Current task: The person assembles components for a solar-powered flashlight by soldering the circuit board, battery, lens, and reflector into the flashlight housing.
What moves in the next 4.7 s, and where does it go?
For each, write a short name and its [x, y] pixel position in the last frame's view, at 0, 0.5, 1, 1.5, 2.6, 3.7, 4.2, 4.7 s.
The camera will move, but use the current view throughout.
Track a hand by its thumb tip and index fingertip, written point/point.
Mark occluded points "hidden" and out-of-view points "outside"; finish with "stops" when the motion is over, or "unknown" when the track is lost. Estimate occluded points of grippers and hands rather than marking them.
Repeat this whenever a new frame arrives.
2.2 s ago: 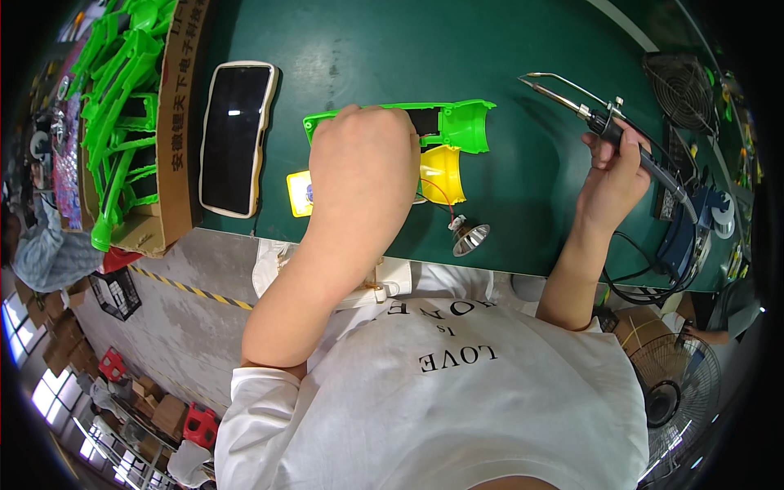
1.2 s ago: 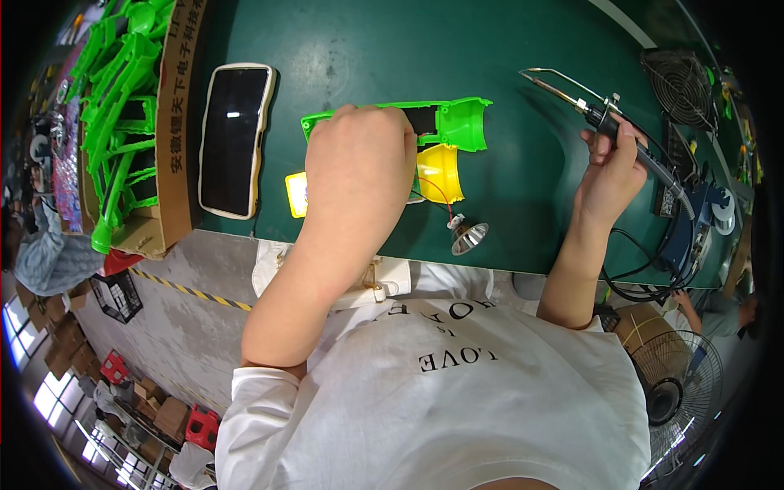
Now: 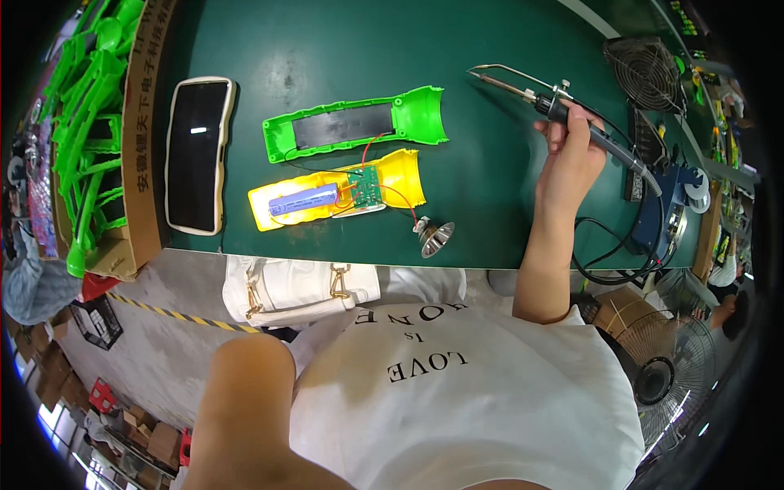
soldering iron with solder feeder: [551, 108] [542, 112] [525, 102] [543, 112] [543, 110] [558, 110] [554, 105] [582, 150]
green flashlight shell with solar panel: [355, 125] [355, 125] [355, 125] [355, 125] [355, 125] [349, 135] [335, 194] outside
yellow flashlight housing with battery, board and reflector: [337, 194] [337, 194] [337, 194] [337, 194] [337, 194] [337, 194] [350, 181] outside
right hand: [572, 111]/[561, 107] [567, 110]/[556, 107] [552, 99]/[540, 96] [568, 112]/[557, 111] [567, 109]/[557, 107] [577, 113]/[569, 110] [574, 111]/[566, 109] [600, 159]/[592, 153]

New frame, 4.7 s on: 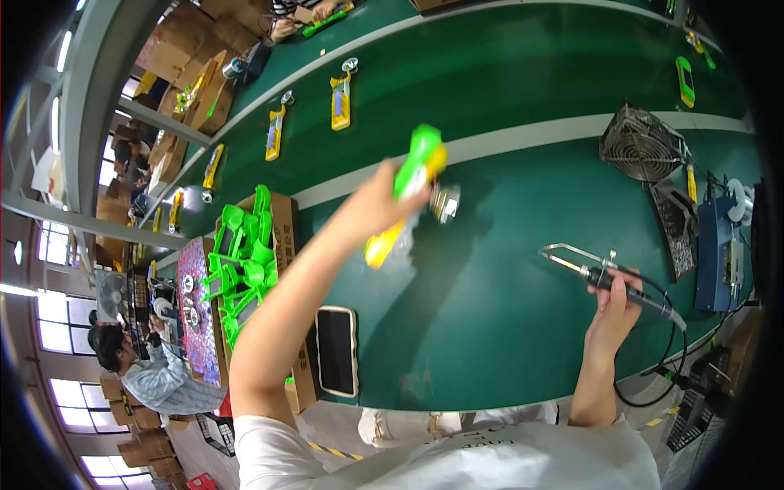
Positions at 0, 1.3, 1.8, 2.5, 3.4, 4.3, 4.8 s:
soldering iron with solder feeder: [599, 278] [590, 289] [584, 262] [570, 293] [521, 328] stops
green flashlight shell with solar panel: [410, 178] [415, 101] [415, 101] hidden hidden hidden hidden
yellow flashlight housing with battery, board and reflector: [396, 224] [407, 127] [407, 127] hidden hidden hidden hidden
yellow flashlight housing with battery, board and reflector: [341, 102] [331, 113] [440, 333] [453, 335] stops
left hand: [429, 196]/[400, 175] [333, 136]/[320, 133] [424, 369]/[408, 340] [438, 336]/[436, 324] [440, 334]/[440, 332] [439, 333]/[439, 333] unknown
right hand: [616, 276]/[610, 274] [602, 286]/[597, 285] [608, 258]/[599, 252] [594, 288]/[582, 276] [532, 329]/[531, 317] [527, 333]/[527, 318] [527, 334]/[528, 317]

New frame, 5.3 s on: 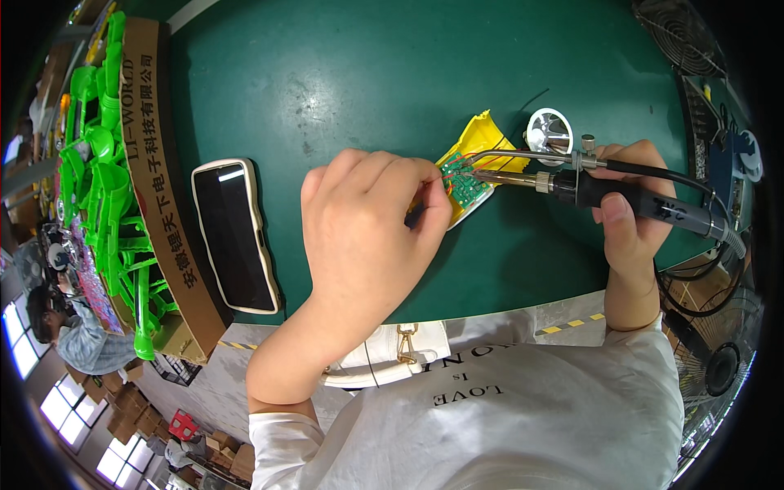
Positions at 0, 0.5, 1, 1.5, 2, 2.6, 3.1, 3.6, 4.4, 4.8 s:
soldering iron with solder feeder: [577, 187] [588, 185] [605, 175] [613, 177] [592, 193] [587, 195] [586, 194] [587, 191] [603, 184] [601, 185]
left hand: [422, 186]/[424, 185] [420, 185]/[423, 184] [309, 248]/[336, 225] [424, 275]/[416, 259] [416, 228]/[429, 214] [411, 230]/[428, 215] [413, 227]/[433, 214] [416, 225]/[431, 214] [429, 220]/[436, 209] [429, 219]/[436, 208]
right hand: [599, 198]/[593, 169] [616, 195]/[606, 167] [632, 187]/[617, 162] [647, 184]/[631, 159] [619, 197]/[612, 173] [611, 201]/[604, 175] [612, 201]/[608, 176] [613, 193]/[608, 169] [631, 186]/[620, 161] [626, 187]/[616, 161]

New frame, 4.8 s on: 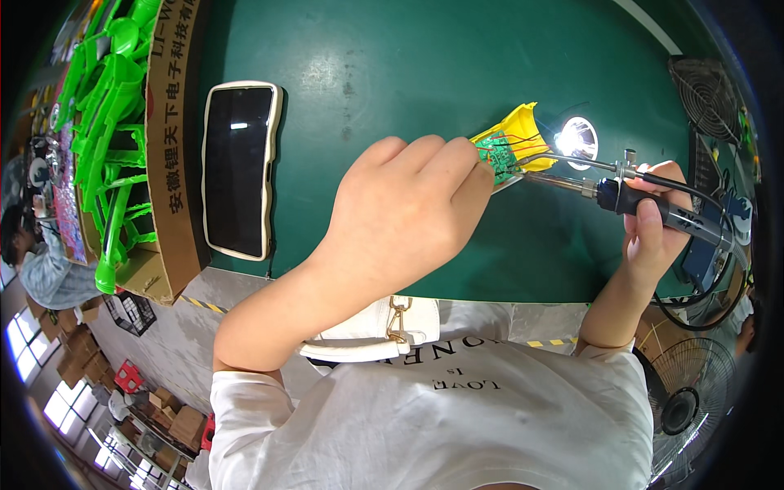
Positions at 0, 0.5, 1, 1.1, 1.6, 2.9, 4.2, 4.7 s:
soldering iron with solder feeder: [616, 196] [614, 196] [615, 196] [612, 196] [643, 140] [678, 122] [671, 126] [681, 136]
yellow flashlight housing with battery, board and reflector: [488, 159] [488, 159] [486, 160] [486, 160] [483, 160] [455, 164] stops
green flashlight shell with solar panel: hidden hidden hidden hidden hidden hidden [115, 108] [350, 74]
left hand: [452, 191]/[464, 179] [452, 191]/[463, 177] [450, 192]/[461, 179] [450, 191]/[461, 177] [462, 200]/[467, 174] [522, 73]/[514, 52] [114, 155]/[102, 143] [285, 112]/[311, 106]
right hand: [639, 202]/[633, 179] [638, 202]/[632, 179] [640, 203]/[634, 180] [638, 203]/[631, 179] [670, 150]/[646, 131] [696, 135]/[685, 136] [692, 133]/[678, 131] [699, 141]/[687, 139]

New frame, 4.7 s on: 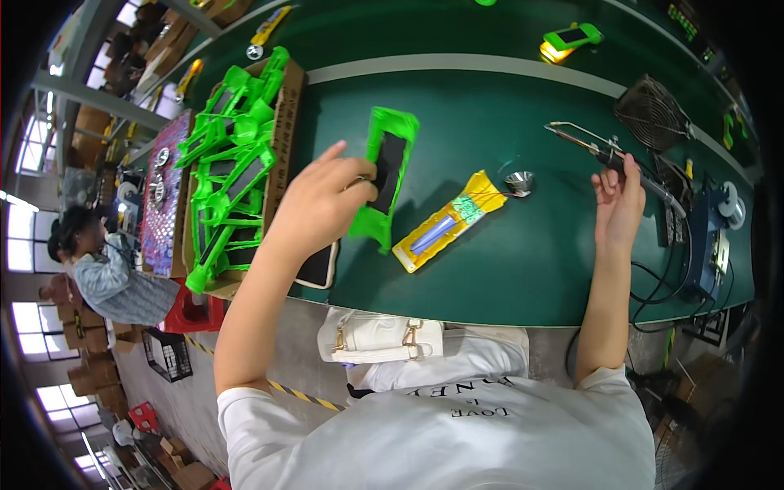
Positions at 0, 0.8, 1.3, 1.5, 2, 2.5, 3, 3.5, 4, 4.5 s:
soldering iron with solder feeder: [611, 159] [603, 155] [609, 154] [606, 154] [608, 153] [574, 132] [461, 83] [504, 120] [500, 125] [626, 184]
green flashlight shell with solar panel: [385, 175] [406, 165] [441, 174] [443, 176] [465, 182] stops
left hand: [352, 192]/[365, 189] [384, 189]/[384, 164] [478, 198]/[483, 186] [487, 195]/[485, 188] [471, 187]/[471, 184] [400, 214]/[400, 212] [392, 227]/[390, 225] [426, 225]/[421, 225] [415, 220]/[413, 206] [383, 320]/[348, 282]
right hand: [627, 154]/[617, 160] [624, 154]/[612, 159] [629, 154]/[616, 161] [625, 153]/[615, 161] [626, 152]/[613, 159] [600, 132]/[569, 124] [478, 78]/[470, 94] [512, 113]/[506, 124] [516, 118]/[504, 131] [645, 191]/[628, 174]

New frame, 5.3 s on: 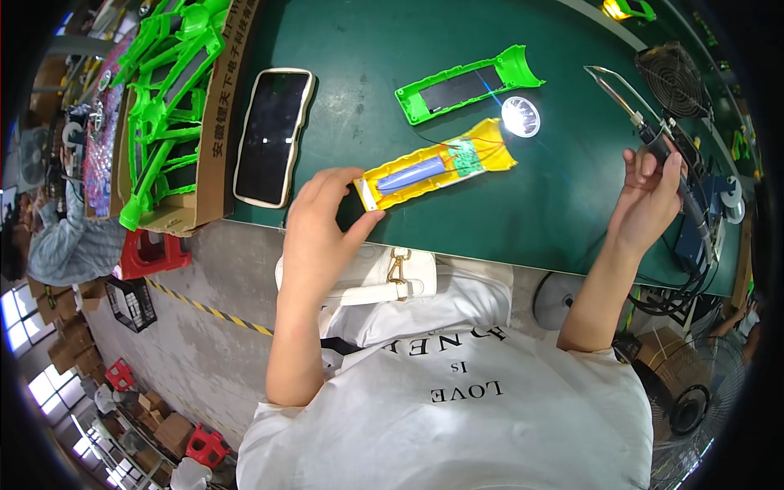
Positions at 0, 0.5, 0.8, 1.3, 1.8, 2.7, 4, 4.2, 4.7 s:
soldering iron with solder feeder: [657, 143] [669, 147] [672, 151] [676, 158] [679, 161] [589, 70] [576, 90] [561, 90] [549, 91]
yellow flashlight housing with battery, board and reflector: [435, 167] [461, 163] stops
left hand: [372, 214]/[356, 175] [528, 176]/[530, 148] [531, 133]/[539, 116] [529, 144]/[538, 136] [490, 116]/[504, 101] [447, 122]/[446, 114] [447, 115]/[447, 106] [452, 114]/[452, 108] [452, 110]/[452, 101]

